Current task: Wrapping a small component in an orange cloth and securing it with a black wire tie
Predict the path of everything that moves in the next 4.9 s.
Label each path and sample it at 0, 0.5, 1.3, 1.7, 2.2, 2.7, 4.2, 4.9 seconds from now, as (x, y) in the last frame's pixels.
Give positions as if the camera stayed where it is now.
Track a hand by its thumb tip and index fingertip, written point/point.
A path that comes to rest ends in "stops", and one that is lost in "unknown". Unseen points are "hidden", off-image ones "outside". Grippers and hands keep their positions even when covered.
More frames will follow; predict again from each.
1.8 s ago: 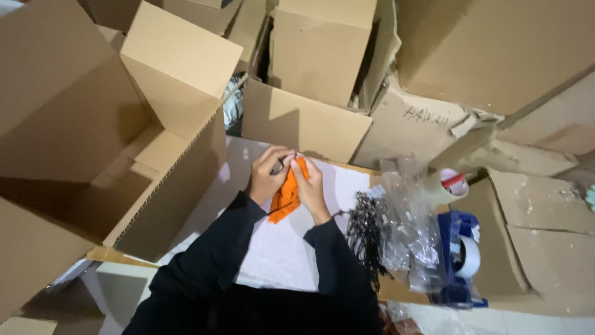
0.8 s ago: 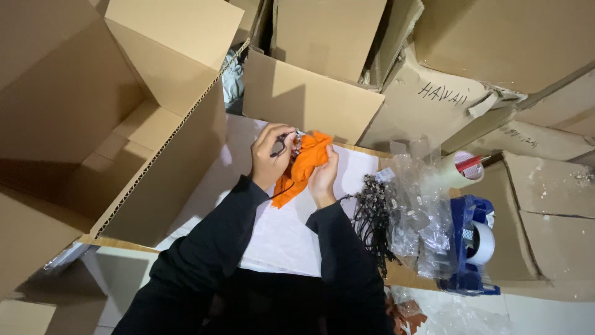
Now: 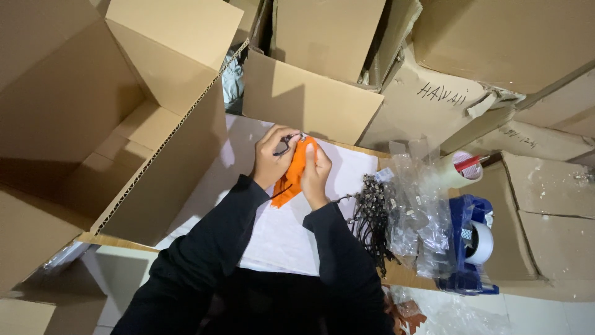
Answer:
black cord with metal beads: (285, 143) (277, 138) (283, 139) (278, 136) (275, 132) (276, 132) (281, 138) (281, 137)
left hand: (297, 135)/(298, 133) (285, 128)/(286, 126) (290, 131)/(290, 129) (282, 128)/(283, 124) (277, 126)/(277, 120) (274, 124)/(272, 118) (282, 130)/(282, 123) (282, 130)/(283, 123)
right hand: (310, 143)/(298, 150) (290, 145)/(304, 140) (308, 142)/(315, 140) (325, 139)/(320, 133) (295, 143)/(292, 140) (290, 145)/(289, 148) (311, 155)/(320, 132) (321, 145)/(321, 139)

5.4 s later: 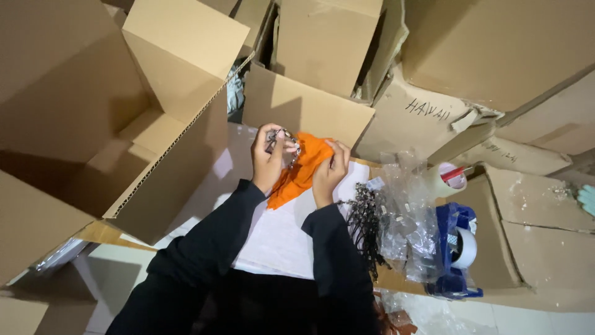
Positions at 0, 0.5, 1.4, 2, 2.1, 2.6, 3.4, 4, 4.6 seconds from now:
orange cloth: (302, 169) (320, 165) (299, 176) (293, 174) (291, 174) (297, 173) (291, 177) (294, 176) (296, 176)
black cord with metal beads: (281, 140) (296, 136) (290, 140) (279, 134) (279, 135) (281, 137) (276, 133) (278, 135) (285, 138)
left hand: (279, 134)/(280, 128) (300, 130)/(299, 121) (297, 136)/(296, 132) (283, 127)/(284, 124) (286, 128)/(285, 125) (285, 129)/(286, 128) (276, 126)/(276, 123) (278, 129)/(279, 126) (282, 134)/(283, 129)
right hand: (333, 155)/(327, 144) (341, 161)/(344, 154) (316, 154)/(314, 146) (298, 150)/(296, 144) (300, 151)/(295, 146) (312, 152)/(312, 149) (305, 158)/(305, 158) (305, 155)/(306, 149) (314, 150)/(303, 150)

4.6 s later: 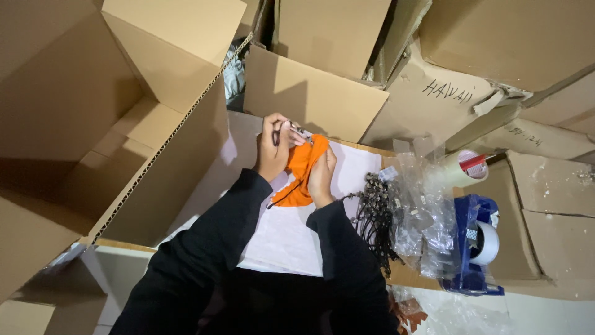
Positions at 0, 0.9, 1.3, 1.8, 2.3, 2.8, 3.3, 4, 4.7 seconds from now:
black cord with metal beads: (288, 130) (298, 142) (298, 143) (297, 147) (287, 140) (291, 139) (284, 135) (289, 139) (283, 134)
left hand: (284, 125)/(286, 119) (313, 143)/(315, 131) (308, 135)/(308, 138) (315, 156)/(311, 148) (299, 135)/(297, 147) (305, 134)/(302, 147) (295, 124)/(292, 139) (297, 127)/(293, 142) (283, 121)/(286, 136)
right hand: (321, 141)/(308, 142) (327, 135)/(319, 134) (331, 140)/(320, 138) (338, 139)/(329, 140) (304, 146)/(308, 131) (322, 143)/(311, 143) (303, 145)/(301, 138) (314, 142)/(303, 145) (312, 139)/(309, 138)

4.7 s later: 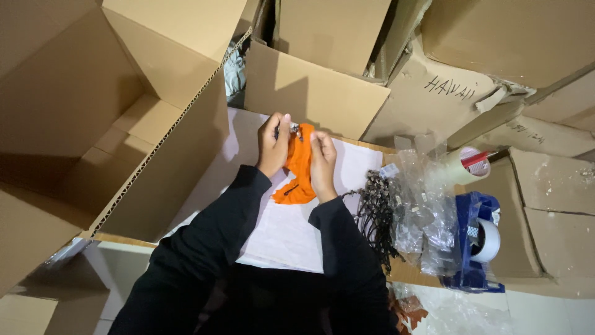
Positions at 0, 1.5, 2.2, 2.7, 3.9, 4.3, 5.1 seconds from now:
left hand: (286, 117)/(289, 132) (288, 116)/(289, 132) (285, 115)/(293, 126) (282, 113)/(281, 119) (301, 133)/(286, 121) (307, 132)/(289, 121) (304, 131)/(289, 126)

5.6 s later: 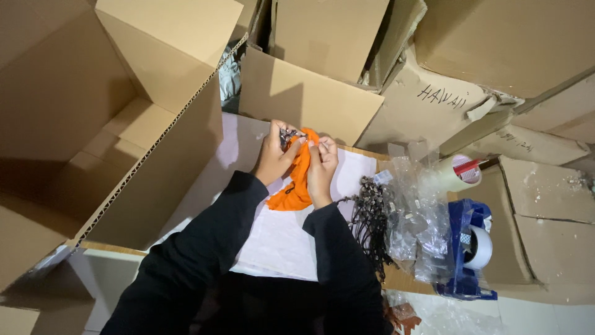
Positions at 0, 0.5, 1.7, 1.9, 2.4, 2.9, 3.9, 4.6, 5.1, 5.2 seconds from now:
orange cloth: (299, 174) (302, 173) (304, 169) (298, 172) (297, 177) (294, 174) (304, 167) (288, 169) (283, 169) (281, 170)
black cord with metal beads: (288, 136) (289, 137) (284, 132) (284, 133) (289, 136) (257, 120) (243, 116) (253, 119) (266, 121) (264, 125)
left hand: (301, 138)/(289, 133) (301, 137)/(288, 135) (294, 129)/(280, 132) (296, 131)/(283, 134) (299, 136)/(286, 138) (271, 109)/(253, 113) (254, 101)/(238, 109) (264, 109)/(247, 116) (277, 122)/(264, 119) (275, 124)/(264, 119)
right hand: (311, 143)/(319, 141) (322, 143)/(330, 140) (326, 137)/(325, 135) (312, 141)/(310, 135) (314, 143)/(314, 137) (316, 143)/(317, 140) (334, 139)/(333, 131) (270, 169)/(268, 157) (291, 157)/(299, 134) (276, 162)/(276, 142)

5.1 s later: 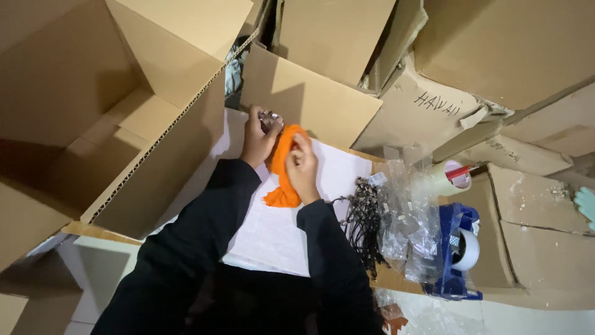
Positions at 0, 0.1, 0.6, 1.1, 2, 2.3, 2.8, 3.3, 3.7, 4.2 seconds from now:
orange cloth: (282, 167) (280, 168) (280, 166) (281, 164) (298, 161) (284, 174) (283, 168) (296, 163) (301, 163) (302, 166)
black cord with metal beads: (268, 119) (265, 123) (252, 116) (243, 113) (261, 116) (281, 131) (256, 114) (249, 109) stops
left hand: (278, 120)/(266, 116) (276, 123)/(266, 117) (260, 113)/(252, 112) (251, 102)/(240, 109) (272, 110)/(256, 111) (293, 131)/(280, 128) (268, 108)/(250, 109) (259, 102)/(246, 105) (255, 100)/(240, 105) (257, 100)/(241, 108)
right hand: (290, 155)/(299, 134) (275, 160)/(276, 140) (274, 167)/(272, 164) (273, 163)/(273, 166) (316, 144)/(315, 134) (293, 144)/(299, 137) (295, 146)/(301, 144) (323, 141)/(328, 140) (327, 140)/(330, 142) (330, 139)/(333, 143)

